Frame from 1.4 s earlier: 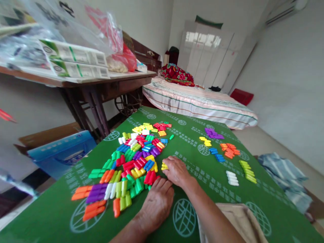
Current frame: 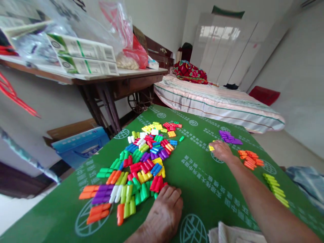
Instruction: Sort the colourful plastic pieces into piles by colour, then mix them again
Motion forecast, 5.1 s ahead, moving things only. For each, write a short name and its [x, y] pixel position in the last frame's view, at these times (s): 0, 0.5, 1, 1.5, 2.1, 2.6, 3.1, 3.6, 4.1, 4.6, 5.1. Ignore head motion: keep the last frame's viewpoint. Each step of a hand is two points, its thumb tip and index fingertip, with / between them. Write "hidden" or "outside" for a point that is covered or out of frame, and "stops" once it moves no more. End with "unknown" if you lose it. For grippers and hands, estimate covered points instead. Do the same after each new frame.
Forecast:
blue plastic pieces: [156, 169] [156, 169] [155, 169] [210, 161] [226, 165] [228, 166] stops
blue plastic pieces: [155, 149] [155, 149] [155, 149] [155, 149] [155, 149] [155, 149] [153, 151] [200, 154] [217, 158] [218, 159] [221, 159]
right hand: [215, 150]/[210, 148] [186, 161]/[182, 157] [158, 173]/[156, 169] [212, 166]/[209, 161] [227, 169]/[223, 163] [209, 166]/[206, 160] [153, 153]/[155, 151] [202, 158]/[199, 154] [219, 162]/[214, 157] [221, 161]/[217, 159] [161, 171]/[159, 163]

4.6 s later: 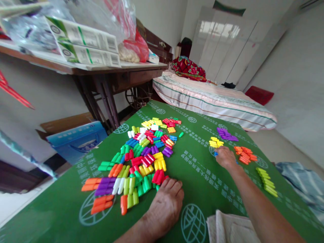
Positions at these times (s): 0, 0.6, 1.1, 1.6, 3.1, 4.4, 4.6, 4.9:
yellow plastic pieces: [160, 164] [161, 164] [157, 156] [160, 151] [187, 146] [207, 137] stops
red plastic pieces: hidden hidden hidden hidden [172, 166] [178, 165] [184, 169] [190, 173]
red plastic pieces: hidden hidden hidden hidden hidden [175, 175] [180, 179] [182, 182]
left hand: [181, 195]/[184, 196] [182, 195]/[183, 197] [181, 193]/[185, 190] [184, 192]/[186, 188] [168, 178]/[173, 171] [174, 178]/[175, 170] [177, 181]/[177, 173] [179, 181]/[179, 178]
right hand: [218, 156]/[214, 154] [162, 165]/[159, 157] [158, 163]/[157, 155] [159, 160]/[161, 149] [185, 142]/[185, 142] [177, 167]/[176, 167] [183, 170]/[182, 170] [192, 170]/[190, 172]

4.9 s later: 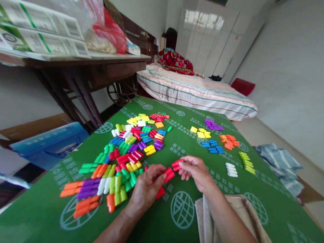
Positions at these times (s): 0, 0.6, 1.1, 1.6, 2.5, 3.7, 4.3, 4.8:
red plastic pieces: [177, 165] [178, 171] [179, 176] [183, 175] [189, 174] hidden [205, 174] [205, 174]
red plastic pieces: [169, 175] [166, 171] [169, 173] [166, 176] hidden hidden [198, 168] [198, 168]
white plastic pieces: [104, 186] [104, 186] [104, 186] [104, 186] [104, 186] hidden [111, 182] [169, 190]
left hand: [166, 174]/[166, 171] [165, 174]/[165, 171] [168, 177]/[171, 173] [166, 175]/[170, 171] [147, 191]/[150, 189] [108, 192]/[107, 191] [116, 178]/[109, 171] [171, 192]/[168, 187]
right hand: [178, 162]/[177, 164] [178, 169]/[178, 170] [184, 171]/[183, 168] [173, 182]/[167, 177] [191, 176]/[188, 173] [190, 177]/[190, 171] [182, 179]/[177, 174] [169, 203]/[166, 189]

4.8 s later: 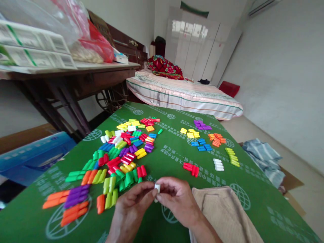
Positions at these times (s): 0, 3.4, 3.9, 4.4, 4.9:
white plastic pieces: [157, 188] [212, 170] stops
white plastic pieces: hidden [202, 150] [206, 158] [206, 158] [207, 161]
right hand: [156, 200]/[154, 187] [205, 146]/[203, 149] [209, 154]/[210, 159] [205, 158]/[208, 162] [164, 182]/[163, 179]

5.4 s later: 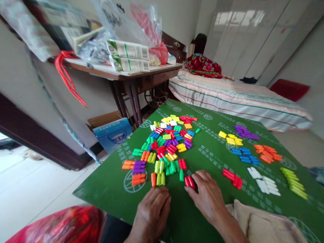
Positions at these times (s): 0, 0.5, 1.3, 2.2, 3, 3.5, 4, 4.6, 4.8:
red plastic pieces: [189, 182] [190, 179] [221, 178] hidden [232, 177] stops
red plastic pieces: [182, 164] [182, 164] [182, 164] [182, 164] [187, 168] [194, 169] [231, 189] stops
left hand: [169, 198]/[173, 197] [169, 196]/[172, 194] [171, 197]/[172, 192] [170, 197]/[173, 196] [188, 193]/[189, 185] [189, 195]/[189, 188] [189, 195]/[190, 189] [188, 193]/[188, 187] [187, 195]/[187, 187]
right hand: [189, 185]/[191, 184] [189, 183]/[190, 180] [222, 180]/[221, 177] [210, 179]/[208, 173] [192, 173]/[188, 171] [197, 174]/[194, 172] [235, 194]/[229, 187] [209, 175]/[211, 184] [198, 159]/[201, 168]

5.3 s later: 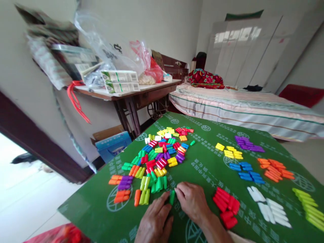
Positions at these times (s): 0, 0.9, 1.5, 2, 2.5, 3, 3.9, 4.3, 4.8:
left hand: [171, 216]/[173, 207] [172, 215]/[176, 208] [169, 200]/[172, 194] [165, 183]/[166, 178] [162, 164]/[164, 164] [154, 159]/[156, 159] [152, 194]/[163, 177] [155, 191]/[165, 179] [158, 190]/[168, 178]

